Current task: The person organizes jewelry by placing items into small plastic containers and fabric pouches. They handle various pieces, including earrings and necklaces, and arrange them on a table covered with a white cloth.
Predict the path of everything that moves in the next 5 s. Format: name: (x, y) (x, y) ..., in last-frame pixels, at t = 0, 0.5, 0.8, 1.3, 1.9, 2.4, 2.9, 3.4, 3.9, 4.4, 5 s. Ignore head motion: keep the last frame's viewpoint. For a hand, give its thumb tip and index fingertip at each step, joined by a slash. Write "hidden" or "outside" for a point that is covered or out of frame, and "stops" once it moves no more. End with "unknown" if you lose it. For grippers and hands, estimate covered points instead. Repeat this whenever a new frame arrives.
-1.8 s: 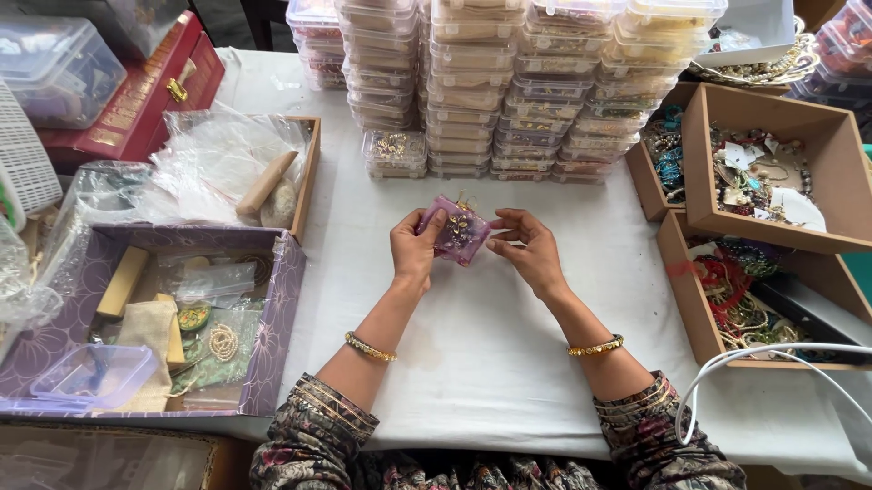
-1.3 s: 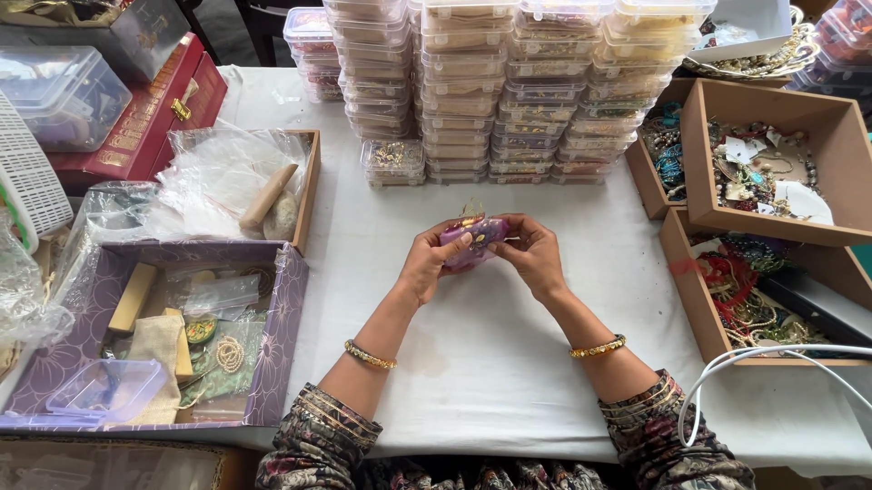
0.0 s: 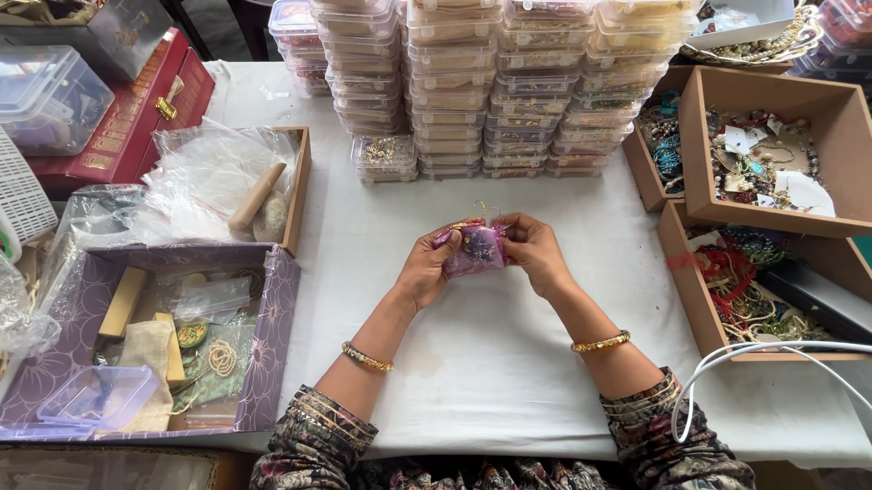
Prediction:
purple fabric pouch with jewelry: (476, 249) (473, 252) (476, 258) (480, 266) (466, 248) (467, 243) (475, 250) (488, 232) stops
left hand: (458, 229)/(478, 223) (457, 230)/(475, 225) (464, 233)/(484, 236) (468, 241)/(487, 247) (449, 226)/(471, 225) (449, 224)/(472, 220) (454, 226)/(484, 227) (469, 244)/(456, 202) (314, 140)/(317, 140) outside outside
right hand: (497, 239)/(492, 226) (491, 237)/(493, 228) (487, 239)/(495, 210) (488, 249)/(487, 242) (467, 267)/(472, 242) (478, 242)/(477, 239) (484, 247)/(477, 215) (497, 228)/(486, 218) stops

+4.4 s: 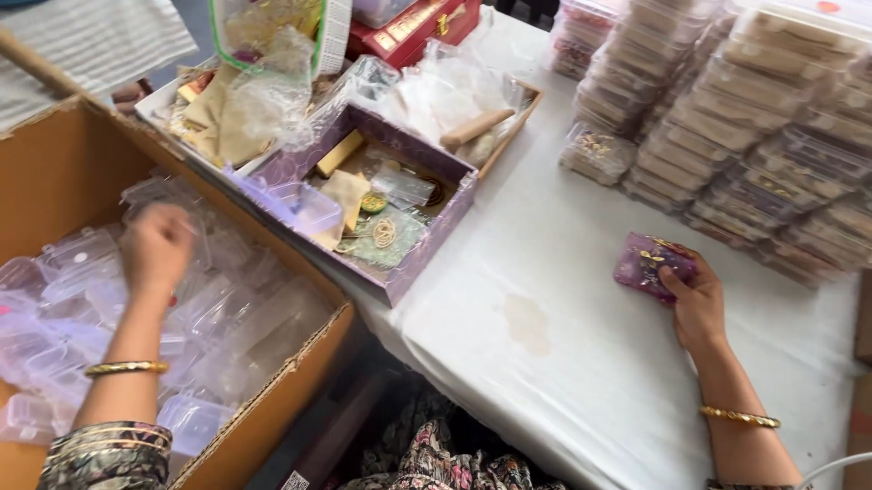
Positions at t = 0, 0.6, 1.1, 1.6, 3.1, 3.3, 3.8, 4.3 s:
purple fabric pouch with jewelry: (653, 265) (650, 266) (657, 261) (693, 258) (638, 294) (641, 296) (641, 303) (651, 303)
small clear hinged plastic container: hidden (195, 298) (531, 207) (647, 222) (633, 309) (630, 310) (636, 317) (650, 314)
left hand: (183, 223)/(181, 218) (217, 279)/(194, 245) (480, 230)/(478, 174) (620, 245)/(618, 231) (614, 286)/(647, 266) (615, 285)/(650, 268) (618, 296)/(640, 283) (635, 303)/(645, 287)
right hand: (665, 266)/(667, 248) (663, 264)/(663, 246) (666, 260)/(668, 245) (692, 254)/(699, 239) (650, 286)/(656, 279) (654, 291)/(656, 278) (668, 299)/(668, 295) (681, 292)/(675, 282)

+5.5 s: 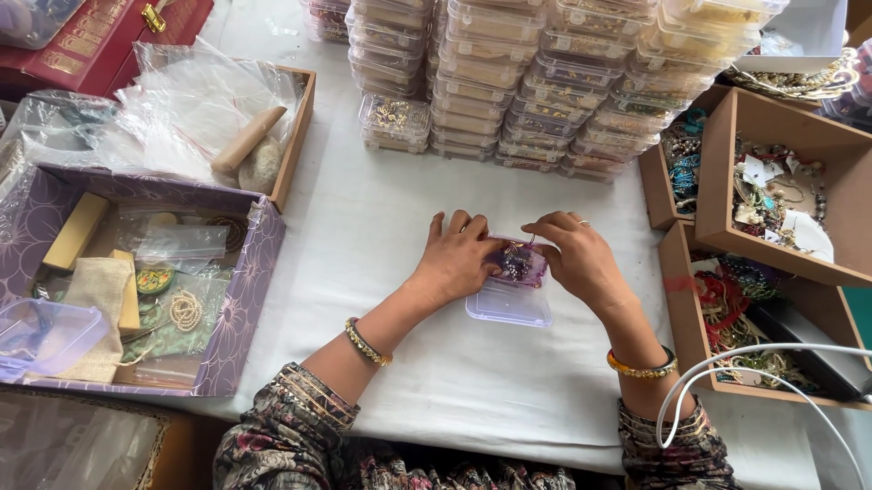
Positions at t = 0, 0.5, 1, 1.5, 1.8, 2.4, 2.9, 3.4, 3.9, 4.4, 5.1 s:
small clear hinged plastic container: (511, 283) (512, 284) (510, 282) (516, 288) (521, 288) (520, 290) (519, 290) (523, 295) stops
left hand: (495, 270)/(505, 246) (497, 271)/(504, 245) (498, 269)/(503, 244) (493, 271)/(521, 235) (503, 285)/(506, 251) (502, 288)/(499, 249) (505, 270)/(493, 255) (510, 276)/(522, 259) (512, 285)/(513, 263) (510, 283)/(512, 262) (512, 283)/(519, 249)
right hand: (535, 247)/(527, 233) (542, 247)/(538, 238) (534, 257)/(541, 256) (528, 249)/(530, 245) (525, 251)/(525, 245) (515, 270)/(508, 239) (517, 279)/(522, 256) (522, 274)/(522, 255) (533, 283)/(521, 252) (538, 284)/(530, 257) (541, 274)/(531, 255)

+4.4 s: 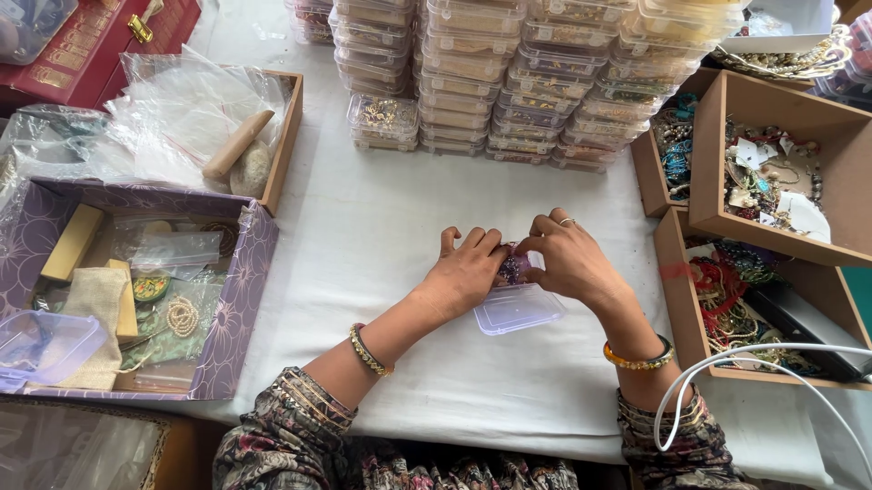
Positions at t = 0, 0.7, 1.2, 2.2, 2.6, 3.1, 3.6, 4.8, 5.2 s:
purple fabric pouch with jewelry: (512, 267) (514, 266) (514, 256) (501, 265) (501, 265) (499, 251) (476, 216) (380, 91) (382, 85)
small clear hinged plastic container: (515, 289) (516, 289) (517, 293) (501, 266) (501, 266) (499, 251) (476, 216) (380, 91) (382, 85)
left hand: (502, 277)/(503, 255) (504, 277)/(509, 243) (499, 275)/(508, 253) (488, 255)/(483, 238) (489, 256)/(483, 244) (490, 261)/(486, 205) (459, 205)/(448, 191) (355, 88)/(335, 82) (417, 110)/(407, 85)
right hand: (529, 277)/(520, 250) (533, 267)/(522, 248) (552, 367)/(491, 298) (525, 301)/(515, 236) (527, 302)/(520, 244) (506, 267)/(515, 203) (483, 271)/(498, 202) (483, 265)/(482, 235) (483, 262)/(482, 231)

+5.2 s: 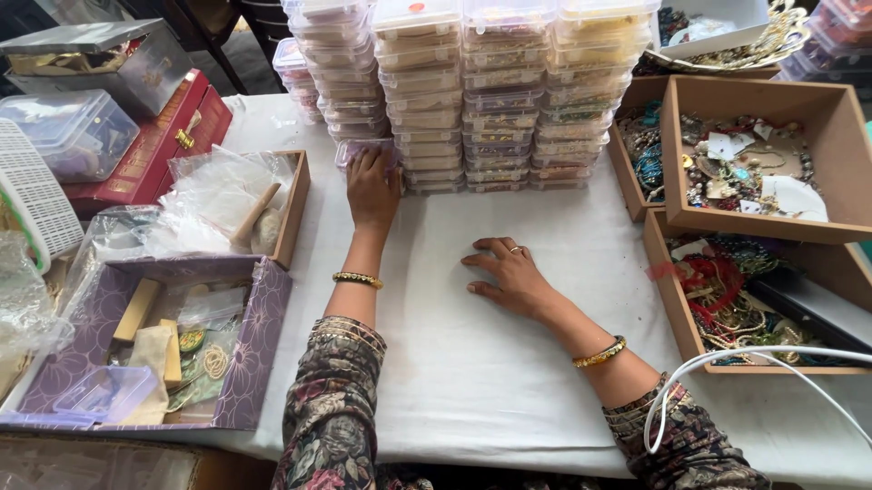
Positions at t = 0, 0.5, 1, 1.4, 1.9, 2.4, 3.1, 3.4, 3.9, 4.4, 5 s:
thin greenish-gold necklace: hidden hidden hidden hidden hidden hidden hidden hidden hidden (713, 148) (620, 154)
left hand: (396, 167)/(384, 148) (395, 167)/(390, 155) (388, 178)/(388, 151) (380, 195)/(385, 159) (383, 182)/(385, 156) (374, 168)/(384, 163) (379, 192)/(380, 157) (425, 233)/(424, 194) (476, 277)/(480, 243) (476, 280)/(480, 245) (474, 251)/(480, 235)
right hand: (469, 289)/(466, 261) (467, 291)/(464, 264) (469, 291)/(465, 263) (469, 291)/(466, 264) (467, 290)/(464, 263) (465, 290)/(462, 263) (464, 288)/(461, 262) (463, 283)/(459, 258) (708, 98)/(708, 89) (710, 159)/(716, 156) (640, 95)/(630, 97)

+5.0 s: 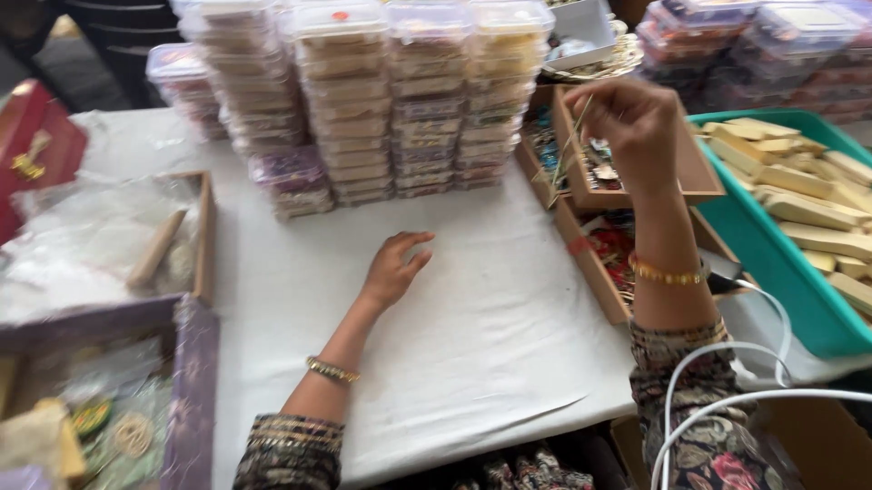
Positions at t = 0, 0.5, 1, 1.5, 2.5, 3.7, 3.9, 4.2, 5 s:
thin greenish-gold necklace: (568, 147) (468, 248) (429, 248) (428, 243) (445, 259) (441, 229) (460, 232) (454, 248) (454, 238)
left hand: (432, 252)/(432, 236) (443, 268)/(449, 265) (389, 213)/(409, 209) (399, 214)/(419, 205) (439, 259)/(436, 264) (442, 254)/(431, 235) (424, 232)/(413, 211) (174, 149)/(182, 145) (402, 251)/(403, 235)
right hand: (580, 97)/(572, 99) (480, 212)/(479, 212) (459, 257)/(459, 254) (452, 274)/(453, 269) (457, 267)/(451, 268) (452, 215)/(447, 222) (460, 213)/(463, 227) (455, 225)/(472, 244) (451, 223)/(453, 237)

